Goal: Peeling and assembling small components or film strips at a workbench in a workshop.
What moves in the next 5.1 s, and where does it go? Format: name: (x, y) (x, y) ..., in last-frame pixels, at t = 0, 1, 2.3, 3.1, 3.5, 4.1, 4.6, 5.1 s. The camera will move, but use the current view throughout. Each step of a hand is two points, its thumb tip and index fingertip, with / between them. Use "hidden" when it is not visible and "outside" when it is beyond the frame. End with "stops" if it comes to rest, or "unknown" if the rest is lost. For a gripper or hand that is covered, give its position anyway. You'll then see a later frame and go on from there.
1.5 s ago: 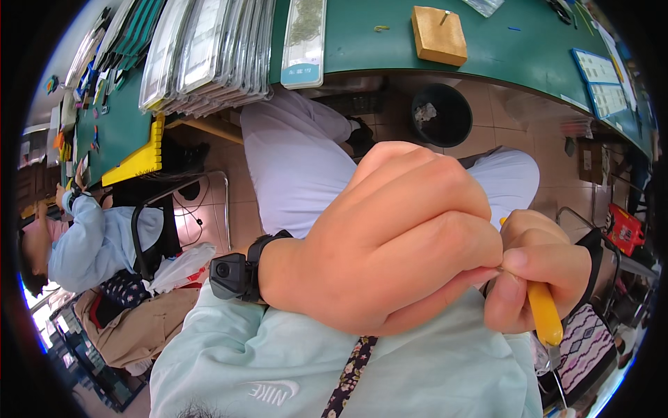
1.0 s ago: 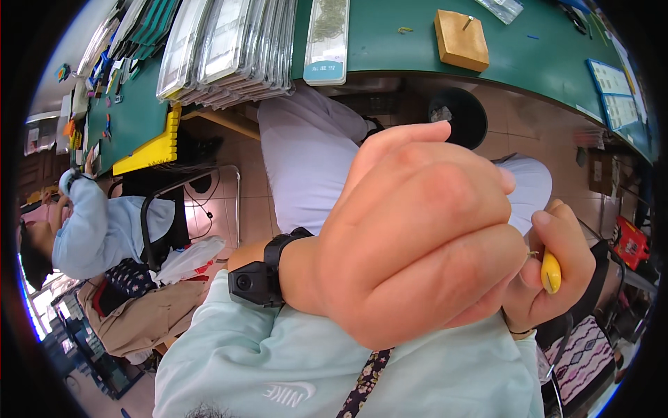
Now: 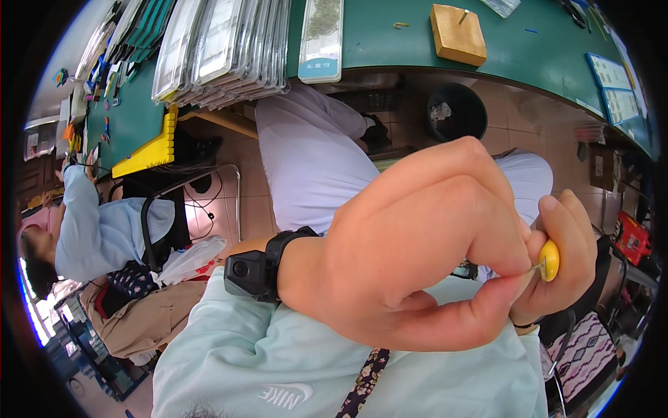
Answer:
yellow craft knife: (549, 260) (548, 267) (555, 206) (536, 259) (570, 200) (525, 240) (524, 206) (532, 196)
small thin pin-like component: (535, 268) (521, 259) hidden (519, 264) (517, 256) (513, 245) hidden hidden
left hand: (502, 274)/(512, 266) (498, 255)/(496, 255) (487, 271)/(490, 263) (495, 247)/(486, 260) (491, 277)/(495, 283) (491, 263)/(500, 247) (496, 230)/(477, 218) (513, 226)/(484, 218)
right hand: (504, 228)/(552, 198) (490, 249)/(534, 210) (496, 200)/(527, 197) (475, 231)/(526, 208) (519, 191)/(547, 184) (481, 227)/(520, 207) (513, 193)/(518, 193) (524, 188)/(521, 184)

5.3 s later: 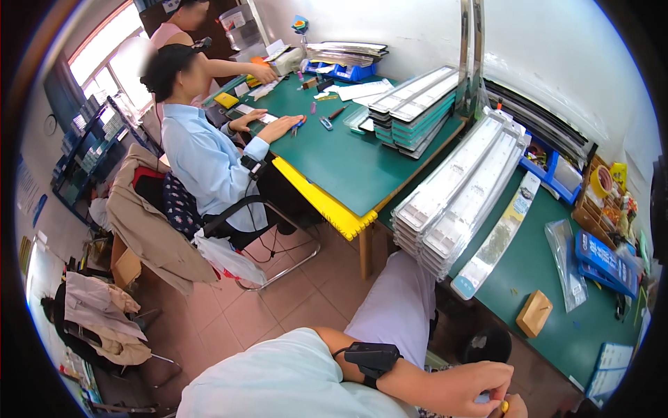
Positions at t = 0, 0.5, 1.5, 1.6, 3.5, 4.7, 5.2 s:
yellow craft knife: (504, 407) (518, 402) (515, 414) outside outside outside (542, 407)
left hand: (498, 405)/(493, 397) (484, 415)/(488, 408) outside/(486, 417) outside/(487, 416) (475, 417)/(489, 409) (477, 415)/(488, 410) outside
right hand: (503, 398)/(504, 399) (510, 399)/(516, 398) (495, 405)/(509, 405) (497, 404)/(511, 405) (480, 409)/(500, 406) (481, 407)/(501, 404) (531, 398)/(535, 397)

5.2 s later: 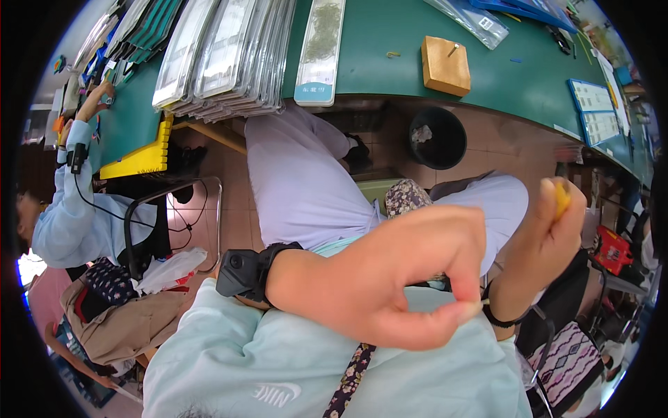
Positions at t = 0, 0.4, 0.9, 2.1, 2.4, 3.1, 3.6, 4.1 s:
yellow craft knife: (562, 201) (502, 272) (498, 258) (530, 296) (523, 298) (542, 275) (530, 292) (518, 299)
small thin pin-like component: (482, 272) (483, 274) (482, 258) (489, 275) (491, 268) (493, 267) (489, 284) (482, 281)
left hand: (461, 306)/(464, 297) (463, 287)/(465, 275) (463, 280)/(464, 267) (457, 274)/(477, 263) (452, 269)/(474, 258) (450, 270)/(468, 252) (451, 274)/(469, 260) (448, 276)/(472, 261)
right hand: (533, 190)/(539, 185) (465, 255)/(493, 230) (469, 242)/(494, 224) (478, 274)/(496, 258) (478, 273)/(494, 250) (504, 268)/(513, 254) (473, 293)/(493, 269) (466, 293)/(482, 288)

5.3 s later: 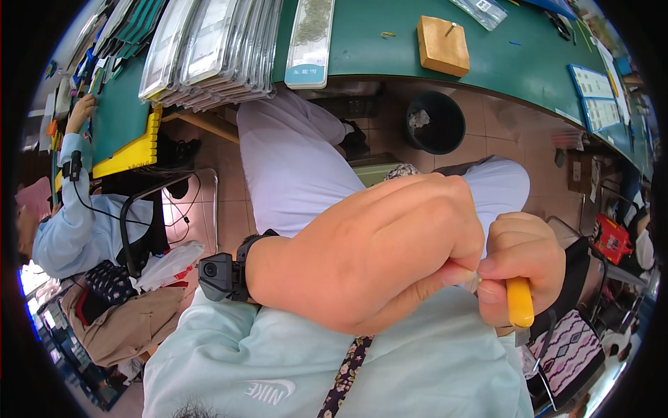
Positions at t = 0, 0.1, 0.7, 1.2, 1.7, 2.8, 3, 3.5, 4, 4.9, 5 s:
yellow craft knife: (519, 297) (518, 297) (530, 290) (558, 265) (511, 250) (569, 192) (554, 243) (493, 279) (497, 293) (508, 249) (507, 248)
small thin pin-like component: (476, 275) (478, 278) (482, 251) (484, 229) (497, 249) hidden hidden hidden hidden (494, 252) (493, 250)
left hand: (457, 271)/(464, 262) (459, 273)/(468, 262) (451, 251)/(474, 240) (446, 222)/(468, 219) (465, 249)/(476, 240) (456, 260)/(475, 262) (455, 240)/(476, 238) (448, 289)/(466, 278) (448, 289)/(467, 291) (460, 255)/(478, 244) (459, 254)/(478, 244)
right hand: (456, 289)/(476, 274) (454, 287)/(475, 272) (469, 267)/(495, 249) (508, 227)/(531, 211) (468, 227)/(497, 196) (540, 179)/(548, 168) (543, 242)/(523, 231) (481, 301)/(476, 281) (487, 323)/(485, 293) (461, 241)/(495, 209) (467, 233)/(501, 204)

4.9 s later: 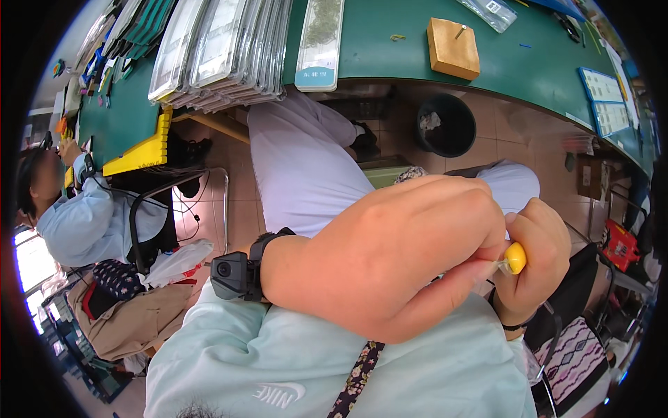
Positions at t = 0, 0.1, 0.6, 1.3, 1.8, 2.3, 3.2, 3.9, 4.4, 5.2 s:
yellow craft knife: (515, 257) (514, 257) (517, 253) (567, 202) (553, 269) (549, 295) (528, 296) (529, 250) (490, 256) (470, 213)
small thin pin-like component: (499, 261) (498, 260) (498, 256) hidden hidden (508, 264) hidden hidden hidden (453, 205)
left hand: (466, 263)/(484, 254) (465, 262)/(483, 254) (468, 257)/(483, 249) (461, 245)/(482, 244) (461, 246)/(485, 238) (476, 252)/(495, 239) (468, 236)/(490, 230) (459, 219)/(478, 209) (461, 218)/(470, 203) (439, 207)/(448, 198)
right hand: (467, 248)/(503, 217) (474, 240)/(509, 211) (474, 237)/(509, 211) (539, 195)/(550, 190) (482, 279)/(519, 231) (490, 258)/(519, 244) (489, 245)/(512, 227) (493, 214)/(535, 199) (465, 225)/(489, 201) (459, 220)/(475, 208)

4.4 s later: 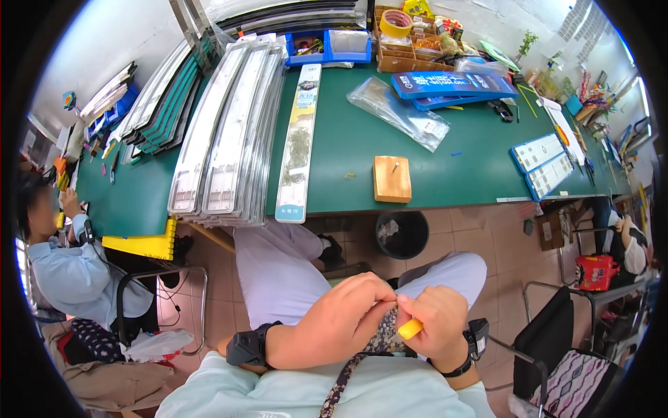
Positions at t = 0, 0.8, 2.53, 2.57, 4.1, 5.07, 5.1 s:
yellow craft knife: (411, 328) (399, 304) (401, 293) (401, 293) (423, 289) hidden hidden
small thin pin-like component: hidden (384, 301) (389, 285) (389, 285) hidden hidden hidden
left hand: (386, 308)/(388, 298) (375, 303)/(380, 297) (382, 290)/(381, 283) (381, 289)/(381, 282) (397, 296)/(394, 288) (404, 310)/(402, 301) (405, 315)/(403, 307)
right hand: (394, 312)/(401, 295) (392, 310)/(402, 300) (391, 293)/(394, 283) (390, 292)/(394, 283) (416, 288)/(418, 271) (422, 279)/(416, 274) (420, 280)/(414, 275)

